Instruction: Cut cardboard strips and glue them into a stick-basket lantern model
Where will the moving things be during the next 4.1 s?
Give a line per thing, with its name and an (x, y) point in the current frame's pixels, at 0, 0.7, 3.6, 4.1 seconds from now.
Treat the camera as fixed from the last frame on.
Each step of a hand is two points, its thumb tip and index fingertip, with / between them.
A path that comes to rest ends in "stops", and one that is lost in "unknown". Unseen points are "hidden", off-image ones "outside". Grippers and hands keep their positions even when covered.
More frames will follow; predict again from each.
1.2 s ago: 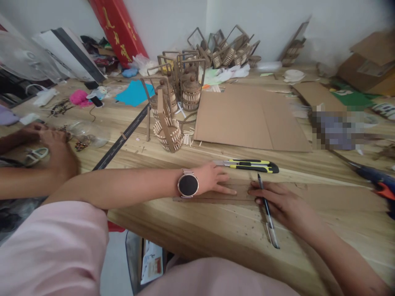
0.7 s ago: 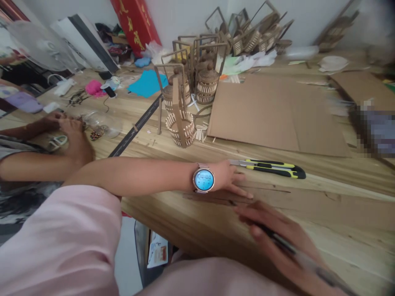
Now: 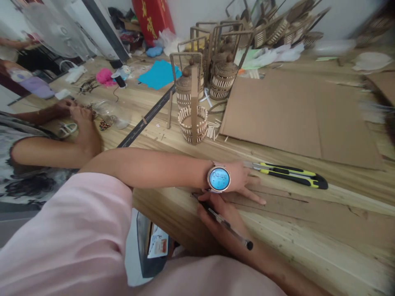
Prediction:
black pen: (223, 222) (222, 225) (326, 253) outside
left hand: (224, 183)/(263, 202) (233, 183)/(263, 203) (210, 183)/(261, 200) (208, 183)/(262, 202)
right hand: (203, 205)/(199, 201) (203, 205)/(198, 202) (255, 214)/(253, 218) (308, 232)/(308, 238)

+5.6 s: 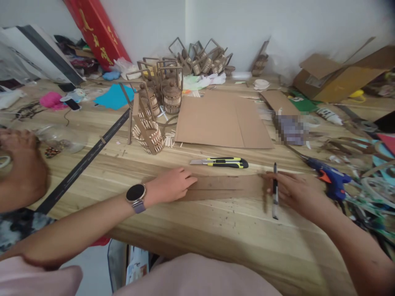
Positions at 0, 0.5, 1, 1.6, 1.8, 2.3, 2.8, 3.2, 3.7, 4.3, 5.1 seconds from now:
black pen: (275, 191) (273, 193) (229, 154) (227, 149) stops
yellow and black utility knife: (222, 162) (222, 162) (222, 162) (233, 160) (273, 180) (288, 198) (276, 198) (284, 184) (296, 181) (292, 181) (268, 195)
long wide cardboard strip: (239, 188) (239, 188) (238, 187) (237, 189) (224, 193) (203, 187) (208, 185) stops
short narrow cardboard strip: (194, 183) (191, 171) (193, 167) stops
left hand: (186, 189)/(194, 183) (195, 183)/(193, 181) (208, 198)/(205, 190) (203, 201)/(200, 191) (190, 202)/(187, 192) (168, 192)/(166, 185) (195, 201)/(196, 183) (214, 192)/(211, 178) (212, 199)/(214, 186) stops
right hand: (272, 186)/(264, 180) (269, 188)/(261, 179) (239, 152)/(239, 149) (235, 171)/(235, 168) (262, 178)/(263, 185) (278, 192)/(276, 194) (271, 197)/(264, 191) (279, 183)/(269, 175) (292, 177)/(279, 166) (289, 180)/(277, 168) (264, 194)/(252, 180)

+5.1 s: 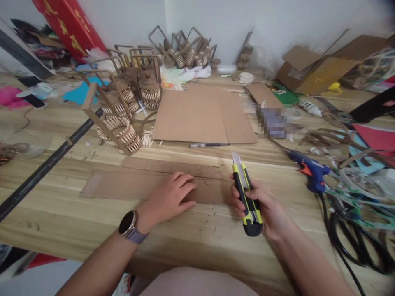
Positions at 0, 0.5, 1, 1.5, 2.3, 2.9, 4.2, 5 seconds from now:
yellow and black utility knife: (246, 195) (225, 194) (210, 194) (210, 195) (207, 194) (208, 194) (217, 195) (228, 198)
left hand: (193, 202)/(195, 188) (184, 172)/(188, 165) (203, 177)/(202, 158) (203, 177)/(202, 158) (203, 177)/(202, 160) stops

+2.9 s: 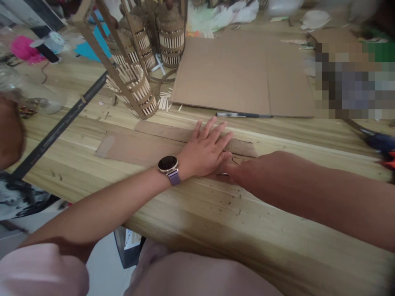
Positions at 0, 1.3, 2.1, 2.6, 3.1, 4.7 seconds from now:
yellow and black utility knife: (233, 173) (245, 177) (260, 181) (267, 182) hidden (293, 189)
right hand: (251, 176)/(233, 178) (270, 180)/(253, 186) (284, 181)/(266, 189) (292, 185)/(271, 188) unknown

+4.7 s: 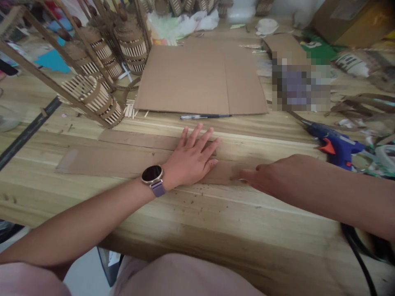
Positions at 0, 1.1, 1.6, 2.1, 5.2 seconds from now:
yellow and black utility knife: (249, 180) hidden hidden hidden (208, 170)
long wide cardboard strip: (174, 167) (174, 167) (174, 167) (174, 167) (192, 169)

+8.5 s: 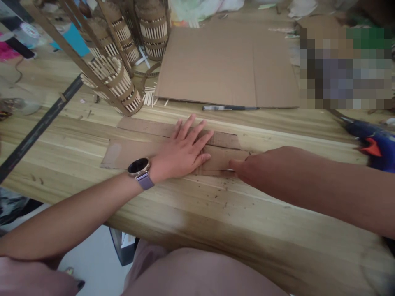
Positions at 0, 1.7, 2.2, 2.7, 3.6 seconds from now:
yellow and black utility knife: (239, 170) hidden (263, 175) (251, 172) (222, 173)
long wide cardboard strip: (211, 161) (211, 161) (211, 161) (232, 168) (234, 169)
left hand: (208, 156)/(212, 133) (210, 155)/(213, 133) (207, 155)/(212, 133) (216, 145)/(218, 124) (201, 156)/(200, 132)

